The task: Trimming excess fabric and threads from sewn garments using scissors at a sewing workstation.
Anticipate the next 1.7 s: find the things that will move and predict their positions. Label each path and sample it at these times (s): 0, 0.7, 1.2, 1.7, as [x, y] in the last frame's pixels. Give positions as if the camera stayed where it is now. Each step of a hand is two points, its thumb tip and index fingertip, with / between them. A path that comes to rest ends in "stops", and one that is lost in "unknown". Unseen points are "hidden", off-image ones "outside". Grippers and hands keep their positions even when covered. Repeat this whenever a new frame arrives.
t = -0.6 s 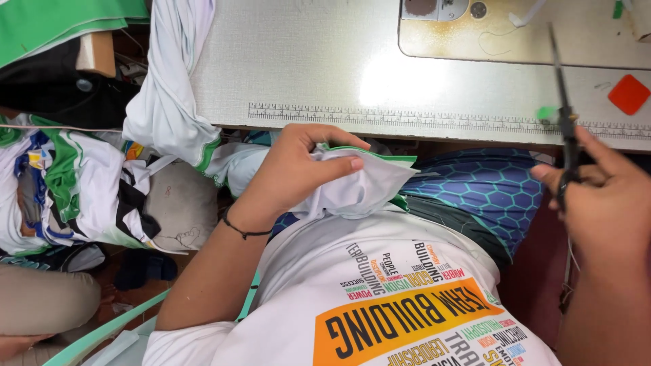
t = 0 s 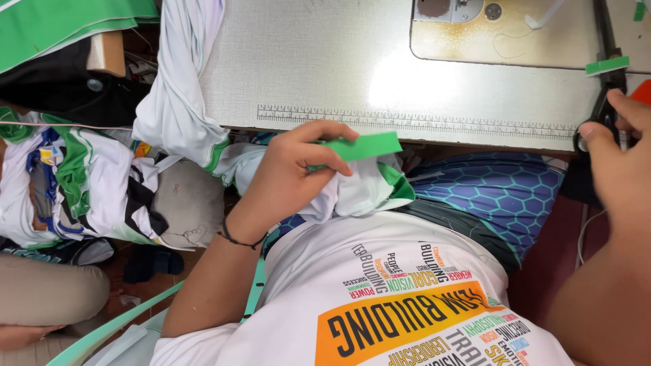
white garment with green trim: [351, 183] [466, 208] [486, 212] [399, 173]
left hand: [335, 165]/[351, 179] [360, 200]/[377, 156] [340, 145]/[334, 149] outside

